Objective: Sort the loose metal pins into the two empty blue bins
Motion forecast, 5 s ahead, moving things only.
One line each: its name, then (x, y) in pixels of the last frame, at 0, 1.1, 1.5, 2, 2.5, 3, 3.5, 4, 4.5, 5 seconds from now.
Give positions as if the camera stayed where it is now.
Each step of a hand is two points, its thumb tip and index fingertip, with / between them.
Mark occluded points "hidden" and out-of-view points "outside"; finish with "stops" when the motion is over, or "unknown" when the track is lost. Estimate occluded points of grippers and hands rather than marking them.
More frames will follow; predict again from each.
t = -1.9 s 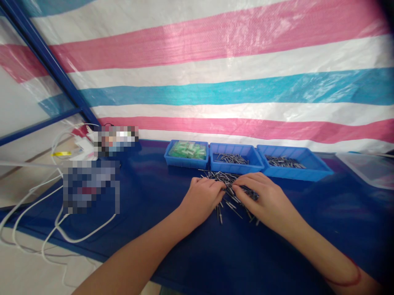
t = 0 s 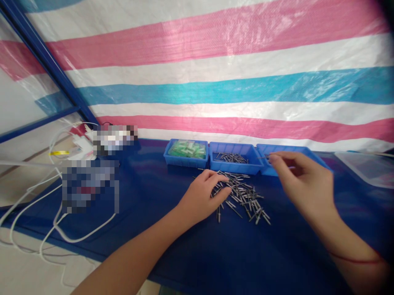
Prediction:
metal pin: hidden (228, 187) (229, 188) (229, 180) (252, 164) hidden hidden hidden hidden hidden
metal pin: hidden hidden hidden hidden hidden (233, 205) (231, 185) (231, 185) (228, 183) (241, 175)
left hand: (231, 192)/(230, 183) (226, 188)/(227, 190) (227, 184)/(226, 185) (225, 182)/(226, 181) (231, 189)/(232, 181) (228, 204)/(226, 204) (231, 187)/(230, 185) (236, 190)/(232, 187) (230, 187)/(228, 185) (228, 184)/(221, 164)
right hand: (274, 160)/(271, 159) (232, 190)/(228, 193) (229, 191)/(225, 192) (233, 187)/(233, 186) (264, 167)/(260, 167) (253, 172)/(249, 160) (233, 187)/(230, 186) (235, 187)/(232, 186) (236, 185)/(231, 184) (251, 169)/(244, 177)

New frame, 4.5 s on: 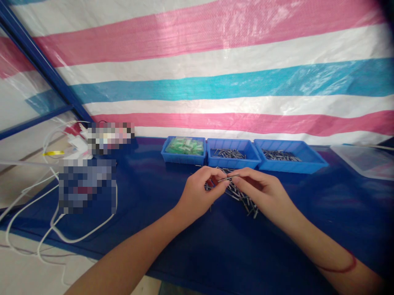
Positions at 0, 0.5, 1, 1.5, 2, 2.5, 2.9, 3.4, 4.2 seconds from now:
metal pin: (225, 179) (238, 170) hidden hidden hidden hidden hidden hidden hidden
metal pin: hidden hidden hidden (220, 184) (229, 177) (231, 182) (227, 180) (260, 148) hidden
left hand: (227, 183)/(225, 181) (225, 180)/(218, 160) (221, 193)/(218, 190) (223, 186)/(222, 185) (226, 181)/(224, 182) (233, 187)/(232, 185) (232, 185)/(229, 182) (224, 181)/(223, 174) (216, 186)/(215, 188)
right hand: (233, 180)/(228, 180) (248, 164)/(241, 173) (251, 163)/(250, 168) (234, 180)/(230, 183) (233, 179)/(229, 178) (232, 182)/(233, 183) (234, 181)/(233, 180) (262, 157)/(256, 160) (241, 168)/(238, 176)

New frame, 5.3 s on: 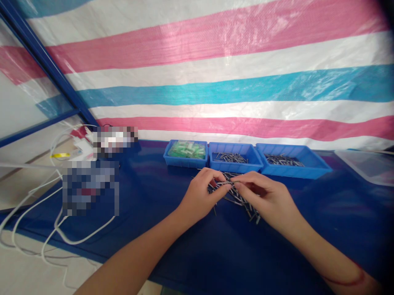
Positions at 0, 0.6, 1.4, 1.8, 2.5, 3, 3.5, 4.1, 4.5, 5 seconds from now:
metal pin: (227, 183) (280, 146) hidden hidden hidden hidden hidden hidden hidden hidden
metal pin: hidden hidden (227, 185) (231, 186) (233, 184) (230, 175) hidden hidden hidden hidden
metal pin: hidden hidden hidden hidden hidden hidden (234, 208) (229, 187) (228, 186) (233, 180)
left hand: (229, 188)/(225, 185) (225, 194)/(227, 190) (228, 185)/(226, 186) (235, 185)/(225, 184) (242, 191)/(238, 192) (234, 186)/(230, 180) (231, 209)/(230, 207) (228, 186)/(229, 186) (227, 183)/(226, 183) (225, 182)/(226, 181)
right hand: (237, 186)/(231, 184) (275, 156)/(269, 157) (229, 190)/(225, 188) (232, 190)/(230, 188) (240, 186)/(238, 187) (235, 183)/(233, 187) (281, 157)/(273, 157) (230, 190)/(226, 195) (230, 190)/(223, 192) (235, 184)/(235, 183)

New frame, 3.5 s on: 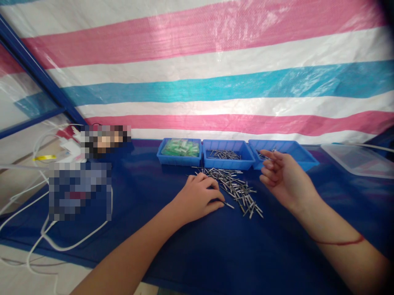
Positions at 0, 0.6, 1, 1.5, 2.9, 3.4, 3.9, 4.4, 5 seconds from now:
pile of loose metal pins: (233, 188) (233, 188) (233, 188) (233, 188) (229, 186) (223, 186) (219, 185) (220, 184) (219, 180)
metal pin: (228, 205) (222, 184) (221, 183) (227, 177) hidden hidden hidden hidden hidden
left hand: (224, 206)/(223, 204) (222, 184)/(222, 184) (220, 180)/(220, 180) (219, 180)/(219, 178) (218, 228)/(213, 181) (226, 206)/(221, 179) (231, 211)/(221, 178) (219, 194)/(220, 178) (225, 192)/(226, 180)
right hand: (272, 153)/(264, 154) (224, 187)/(219, 193) (223, 187)/(217, 190) (228, 181)/(228, 180) (258, 214)/(245, 181) (233, 196)/(224, 189) (230, 185)/(221, 181) (229, 184)/(221, 177) (228, 188)/(219, 183)

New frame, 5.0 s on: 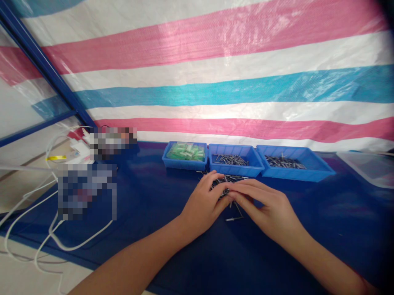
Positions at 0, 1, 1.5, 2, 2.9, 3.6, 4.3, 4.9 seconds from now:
metal pin: hidden (226, 188) (233, 173) hidden hidden hidden hidden hidden
metal pin: hidden hidden hidden hidden (243, 179) (229, 189) (236, 186) hidden
left hand: (233, 199)/(233, 187) (230, 192)/(226, 191) (230, 192)/(227, 185) (242, 207)/(242, 199) (243, 185)/(241, 182) (229, 185)/(226, 186) (229, 187)/(228, 185) (217, 185)/(216, 185)
right hand: (235, 196)/(226, 190) (238, 192)/(233, 192) (243, 182)/(238, 185) unknown

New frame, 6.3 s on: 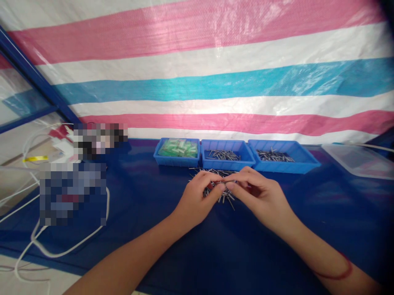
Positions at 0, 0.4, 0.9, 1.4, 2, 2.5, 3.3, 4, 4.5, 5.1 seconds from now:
metal pin: hidden hidden hidden (220, 185) (222, 186) (227, 179) hidden hidden hidden hidden
left hand: (224, 186)/(225, 184) (223, 186)/(222, 182) (218, 193)/(217, 189) (218, 185)/(219, 186) (219, 183)/(218, 182) (218, 182)/(218, 181) (217, 195)/(217, 195) (216, 194)/(214, 192) (215, 184)/(217, 183) (222, 188)/(223, 187)
right hand: (229, 185)/(224, 183) (228, 182)/(227, 184) (262, 155)/(253, 156) (225, 188)/(224, 195) (222, 190)/(220, 195) (229, 184)/(229, 182) (255, 162)/(253, 151) (231, 185)/(224, 182) (225, 185)/(222, 182) (227, 185)/(224, 186)

